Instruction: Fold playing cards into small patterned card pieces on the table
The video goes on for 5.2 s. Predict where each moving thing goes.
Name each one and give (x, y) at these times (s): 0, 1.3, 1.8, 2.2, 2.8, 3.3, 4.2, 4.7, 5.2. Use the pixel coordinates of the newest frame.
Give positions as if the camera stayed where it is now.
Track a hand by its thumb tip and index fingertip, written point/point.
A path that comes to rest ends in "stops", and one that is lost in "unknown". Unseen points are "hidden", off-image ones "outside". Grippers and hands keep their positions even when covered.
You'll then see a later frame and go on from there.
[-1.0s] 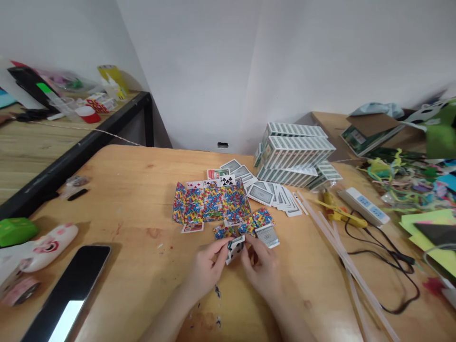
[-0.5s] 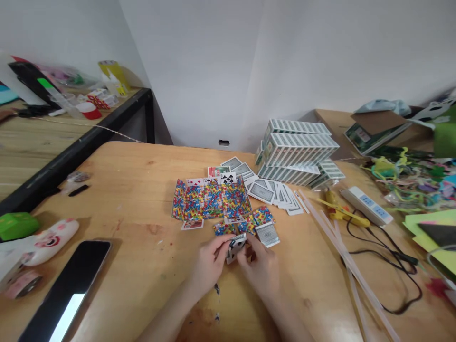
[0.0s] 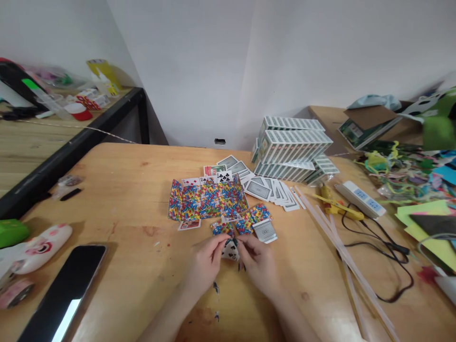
left hand: (222, 242)/(230, 238) (222, 242)/(224, 229) (223, 246)/(227, 233) (226, 246)/(233, 240) (223, 246)/(233, 236) (224, 243)/(232, 230) (225, 248)/(232, 245) (227, 243)/(229, 246) (224, 241)/(230, 235)
right hand: (237, 244)/(231, 245) (242, 239)/(237, 242) (245, 239)/(241, 239) (245, 243)/(240, 241) (245, 241)/(241, 241) (238, 242)/(238, 236) (235, 241)/(233, 243) (239, 241)/(237, 244) (243, 235)/(242, 235)

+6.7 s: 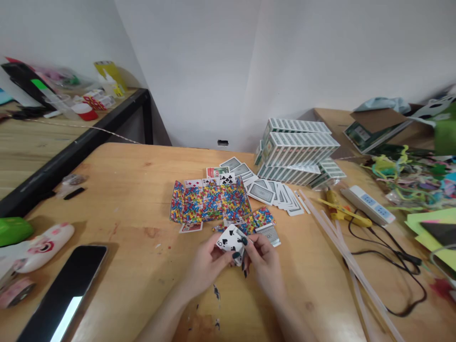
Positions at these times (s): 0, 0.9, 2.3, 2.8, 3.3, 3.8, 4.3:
folded spade playing card: (231, 240) (228, 245) (230, 269) (223, 265) (224, 268) (222, 268) (226, 265)
left hand: (235, 251)/(234, 240) (221, 241)/(225, 237) (224, 252)/(227, 252) (215, 247)/(218, 247) (223, 248)/(227, 252) (219, 250)/(225, 248) (230, 246)/(236, 250)
right hand: (246, 239)/(243, 247) (227, 254)/(223, 255) (240, 260)/(234, 262) (235, 256)/(232, 252) (231, 251)/(218, 282) (230, 253)/(224, 273) (230, 257)/(222, 269)

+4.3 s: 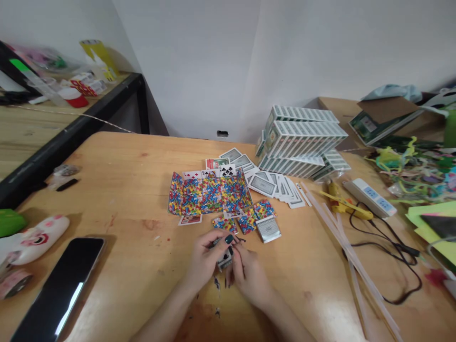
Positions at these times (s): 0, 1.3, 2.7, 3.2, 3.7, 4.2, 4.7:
folded spade playing card: (226, 257) (225, 257) (228, 250) (228, 249) (226, 252) (234, 245) (237, 243)
left hand: (230, 239)/(236, 243) (227, 233)/(228, 242) (226, 238)/(232, 235) (226, 241)/(233, 239) (223, 234)/(227, 235) (227, 239)/(233, 237) (229, 245)/(237, 239)
right hand: (230, 250)/(222, 261) (232, 246)/(220, 244) (229, 240)/(224, 245) (229, 248)/(220, 247) (230, 255)/(217, 249) (238, 239)/(232, 239) (246, 241)/(237, 239)

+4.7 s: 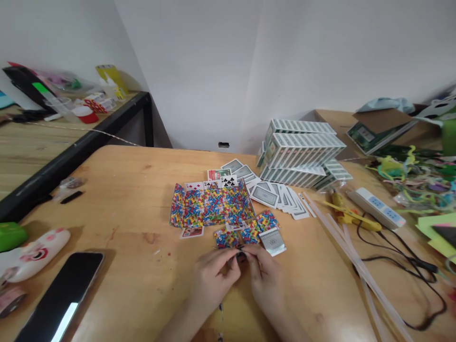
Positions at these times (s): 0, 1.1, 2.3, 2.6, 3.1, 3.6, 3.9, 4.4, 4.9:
left hand: (233, 260)/(241, 253) (231, 253)/(237, 246) (226, 254)/(237, 249) (226, 255)/(237, 252) (225, 251)/(230, 239) (229, 255)/(233, 235) (230, 261)/(239, 240) (235, 264)/(245, 255) (234, 267)/(247, 252)
right hand: (250, 255)/(241, 254) (250, 251)/(246, 238) (246, 258)/(238, 257) (247, 261)/(236, 258) (244, 257)/(237, 250) (248, 248)/(245, 252) (256, 246)/(252, 248) (257, 257)/(248, 256) (257, 255)/(250, 252)

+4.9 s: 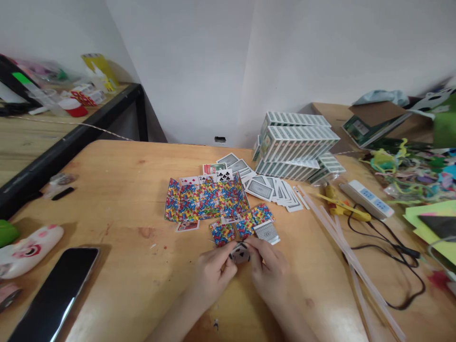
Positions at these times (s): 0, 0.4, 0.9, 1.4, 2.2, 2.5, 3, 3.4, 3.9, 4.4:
folded spade playing card: (240, 254) (239, 253) (232, 246) (234, 252) (249, 263) (253, 249) (254, 244) (247, 246) (244, 251) (244, 251)
folded gray-backed playing card: hidden hidden hidden hidden (220, 238) (226, 234) (236, 248) (239, 252) stops
left hand: (228, 258)/(241, 244) (230, 256)/(239, 239) (222, 243)/(228, 233) (222, 243)/(228, 238) (211, 238)/(210, 231) (216, 243)/(217, 236) (234, 263)/(235, 261) (236, 263)/(238, 262) (233, 268)/(236, 266) (236, 265)/(240, 254)
right hand: (251, 246)/(244, 244) (252, 244)/(247, 240) (242, 244)/(243, 236) (241, 242)/(229, 240) (256, 260)/(234, 247) (261, 254)/(245, 234) (259, 241)/(247, 231) (245, 241)/(244, 231) (242, 241)/(240, 234) (236, 250)/(240, 238)

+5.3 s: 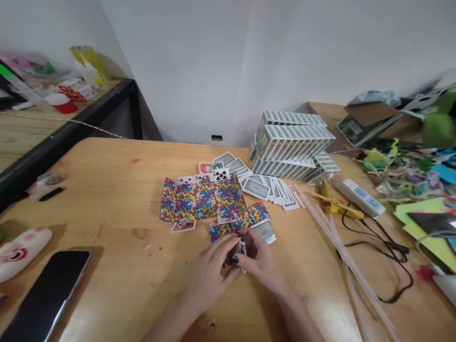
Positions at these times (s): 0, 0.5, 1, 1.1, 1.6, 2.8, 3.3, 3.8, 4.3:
folded spade playing card: (242, 253) (241, 255) (238, 253) (238, 252) (238, 252) (241, 243) (240, 257) (234, 249) (237, 243)
folded gray-backed playing card: (237, 252) (236, 257) (233, 255) (233, 254) (231, 254) (231, 245) (227, 244) (221, 235) (231, 248)
left hand: (235, 264)/(239, 238) (238, 273)/(239, 239) (238, 270)/(234, 236) (238, 270)/(234, 236) (236, 268)/(232, 236) (237, 267)/(231, 235) (224, 243)/(230, 234) (227, 252)/(227, 232) (237, 266)/(235, 232)
right hand: (235, 258)/(237, 239) (242, 255)/(237, 242) (240, 245)/(228, 242) (239, 245)/(228, 242) (235, 245)/(228, 245) (232, 255)/(231, 234) (229, 266)/(245, 220) (232, 254)/(244, 223) (238, 253)/(249, 218)

